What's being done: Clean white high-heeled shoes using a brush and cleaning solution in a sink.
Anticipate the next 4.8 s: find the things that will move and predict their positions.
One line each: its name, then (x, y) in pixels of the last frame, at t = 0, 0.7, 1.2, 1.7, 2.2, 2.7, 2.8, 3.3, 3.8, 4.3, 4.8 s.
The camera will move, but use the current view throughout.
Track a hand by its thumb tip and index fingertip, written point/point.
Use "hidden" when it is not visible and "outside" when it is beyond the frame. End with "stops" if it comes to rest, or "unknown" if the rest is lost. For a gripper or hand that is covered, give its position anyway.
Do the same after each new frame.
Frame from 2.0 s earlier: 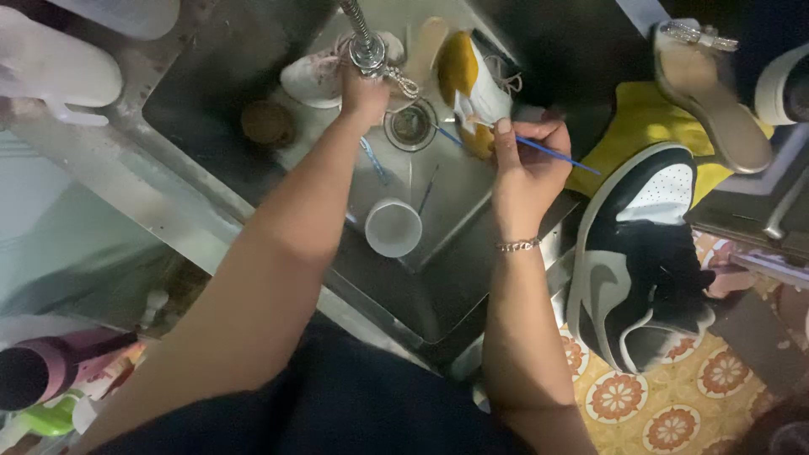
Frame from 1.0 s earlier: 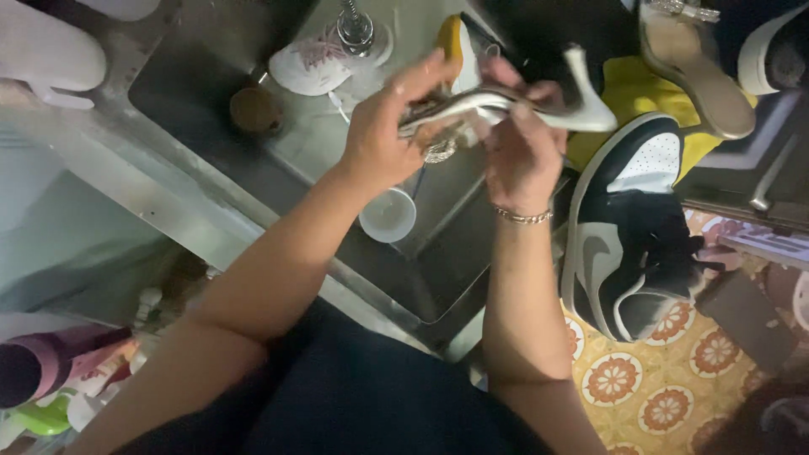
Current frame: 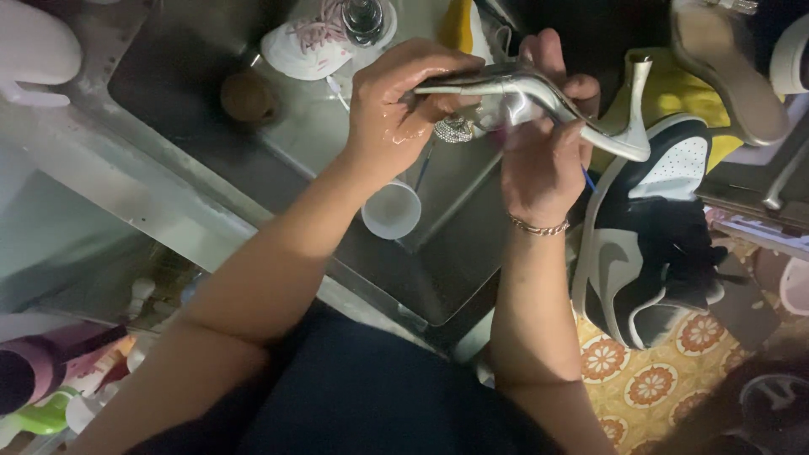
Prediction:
white high-heeled sandal with rhinestone bow: (531, 99) (541, 102) (548, 112) (546, 98) (546, 103) (547, 104) (547, 106) (547, 116) (534, 92) (538, 93) (499, 67)
thin blue paintbrush: (588, 177) (591, 176) (593, 175) (576, 162) (571, 164) (563, 161) (563, 162) (558, 168) (561, 148) (579, 158) (556, 145)
left hand: (469, 94)/(469, 63) (486, 112)/(497, 69) (488, 118)/(503, 74) (483, 101)/(492, 49) (491, 114)/(511, 69) (485, 120)/(491, 92) (485, 117)/(485, 91) (484, 124)/(491, 101) (455, 68)/(489, 70) (434, 40)/(489, 70) (498, 119)/(460, 22)
right hand: (571, 133)/(564, 97) (584, 121)/(579, 91) (556, 123)/(594, 104) (542, 113)/(590, 98) (535, 110)/(586, 105) (531, 106)/(582, 94) (530, 106)/(584, 94) (530, 116)/(582, 104) (530, 106)/(568, 76) (534, 111)/(536, 93) (527, 102)/(500, 102)

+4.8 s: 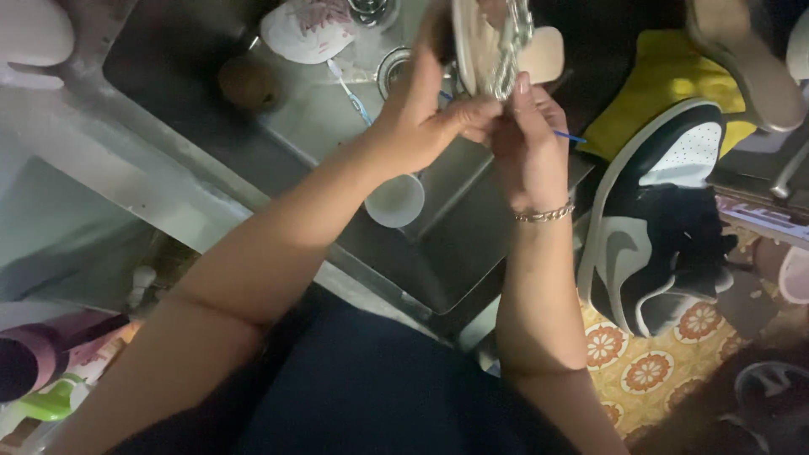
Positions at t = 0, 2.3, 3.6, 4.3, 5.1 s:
white high-heeled sandal with rhinestone bow: (496, 48) outside outside (330, 94) (419, 214)
white and light blue toothbrush: (350, 94) (350, 94) (347, 50) (368, 174) outside
thin blue paintbrush: (556, 133) (398, 144) stops
white sneaker with yellow sole: hidden (471, 47) (389, 21) stops
left hand: (495, 106)/outside outside outside (246, 41)/(340, 35) (373, 175)/(442, 171)
right hand: (526, 86)/(497, 86) outside (363, 110)/(372, 110) (403, 235)/(409, 234) (460, 303)/(466, 293)

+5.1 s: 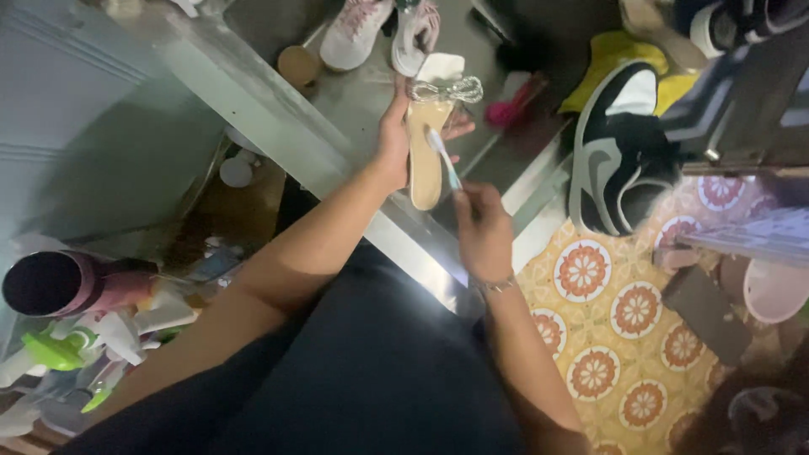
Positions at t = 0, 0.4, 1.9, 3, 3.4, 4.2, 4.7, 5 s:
white high-heeled sandal with rhinestone bow: (431, 129) (433, 108) (430, 162) (406, 231) (408, 231) (402, 227) (401, 210) (415, 226)
white and light blue toothbrush: (446, 162) (395, 121) (476, 72) (504, 161) (523, 158) (502, 181) (567, 158) (511, 170)
left hand: (398, 83)/(453, 93) (396, 76)/(452, 89) (424, 106)/(459, 153) (409, 165)/(435, 217) (411, 163)/(438, 217) (403, 158)/(435, 216) (396, 141)/(447, 193) (404, 157)/(447, 210)
right hand: (463, 192)/(468, 188) (433, 176)/(435, 166) (510, 148)/(519, 148) (506, 207)/(511, 202) (523, 206)/(523, 207) (499, 220)/(504, 219) (541, 210)/(545, 207) (508, 215)/(513, 219)

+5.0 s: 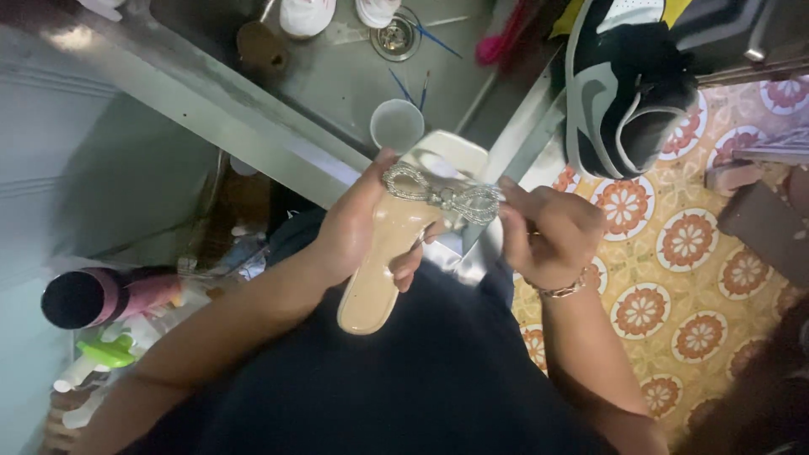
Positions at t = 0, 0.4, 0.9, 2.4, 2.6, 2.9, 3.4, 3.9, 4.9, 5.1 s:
white high-heeled sandal with rhinestone bow: (404, 227) (408, 215) (410, 220) (357, 153) (346, 156) (392, 153) (445, 171) (431, 191) (411, 208) (418, 214)
white and light blue toothbrush: (470, 181) (505, 182) (509, 179) hidden (444, 123) (508, 146) (462, 185) (472, 174) (422, 188) (441, 183)
left hand: (377, 155)/(440, 201) (376, 173)/(437, 197) (371, 188)/(430, 186) (365, 186)/(354, 111) (361, 183)/(352, 123) (404, 159)/(409, 124) (442, 177)/(466, 131) (432, 185)/(443, 142) (393, 195)/(414, 171) (390, 199)/(413, 174)
right hand: (510, 195)/(516, 199) (521, 206)/(531, 203) (538, 192)/(546, 195) (421, 149)/(420, 134) (455, 146)/(454, 124) (516, 182)/(513, 159) (480, 196)/(490, 194) (488, 188)/(494, 185) (434, 190)/(447, 184) (448, 183)/(458, 177)

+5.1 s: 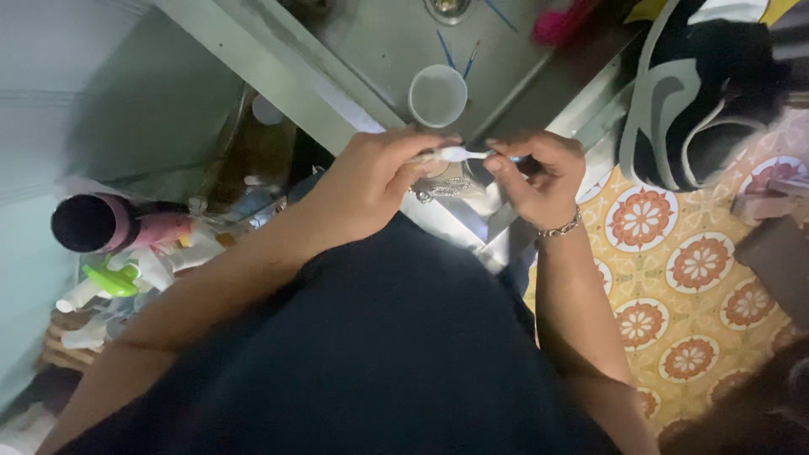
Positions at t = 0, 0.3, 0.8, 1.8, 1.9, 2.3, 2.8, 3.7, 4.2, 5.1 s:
white high-heeled sandal with rhinestone bow: (453, 183) (454, 183) (456, 182) (450, 183) (450, 183) (434, 162) (498, 120) (511, 142) (504, 145) (413, 119)
white and light blue toothbrush: (478, 155) (480, 157) (468, 157) (453, 168) (454, 165) (482, 135) (531, 119) (547, 148) (518, 157) (504, 165)
left hand: (426, 163)/(456, 140) (422, 161)/(452, 141) (431, 161)/(458, 141) (428, 170)/(459, 136) (427, 169)/(457, 133) (434, 138)/(426, 106) (501, 143)/(510, 69) (529, 172)/(537, 96) (524, 178)/(524, 107) (405, 58)/(446, 60)
right hand: (486, 157)/(498, 152) (486, 159)/(503, 156) (478, 158)/(489, 149) (474, 170)/(483, 160) (477, 165)/(490, 158) (496, 151)/(500, 154) (529, 146)/(523, 150) (563, 158)/(570, 162) (538, 166)/(546, 170) (516, 187)/(512, 187)

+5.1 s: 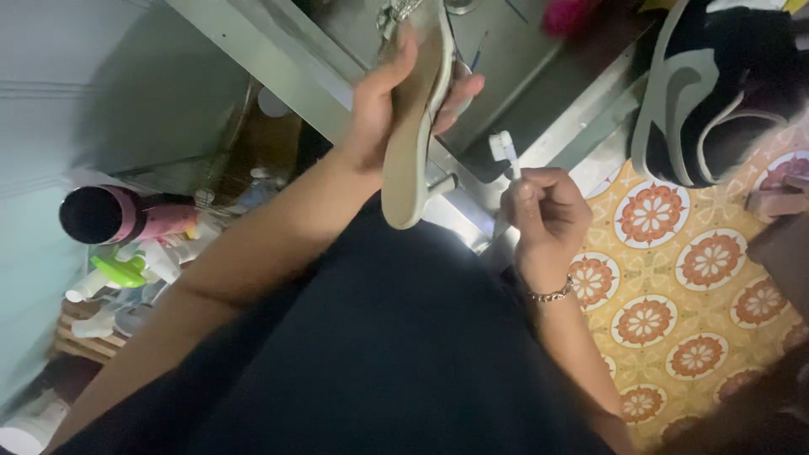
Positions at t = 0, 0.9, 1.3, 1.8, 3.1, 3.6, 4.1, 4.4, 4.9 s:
white high-heeled sandal with rhinestone bow: (420, 114) (437, 131) (391, 115) (337, 89) (354, 96) (388, 89) (387, 80) stops
white and light blue toothbrush: (512, 162) (487, 223) (505, 176) (483, 70) (503, 98) (466, 190) (462, 195) (460, 193) (455, 200)
left hand: (412, 50)/(454, 53) (435, 55)/(478, 90) (334, 45)/(413, 35) (363, 108)/(388, 111) (369, 99)/(394, 117) (397, 91)/(431, 120) (392, 90)/(427, 109) (388, 93)/(422, 120) (389, 97)/(414, 128)
right hand: (524, 184)/(520, 184) (473, 207)/(478, 209) (523, 192)/(531, 189) (491, 129)/(498, 100) (507, 138)/(513, 123) (474, 201)/(482, 199) (482, 201)/(487, 201) (480, 204)/(482, 202) (475, 208)/(483, 212)

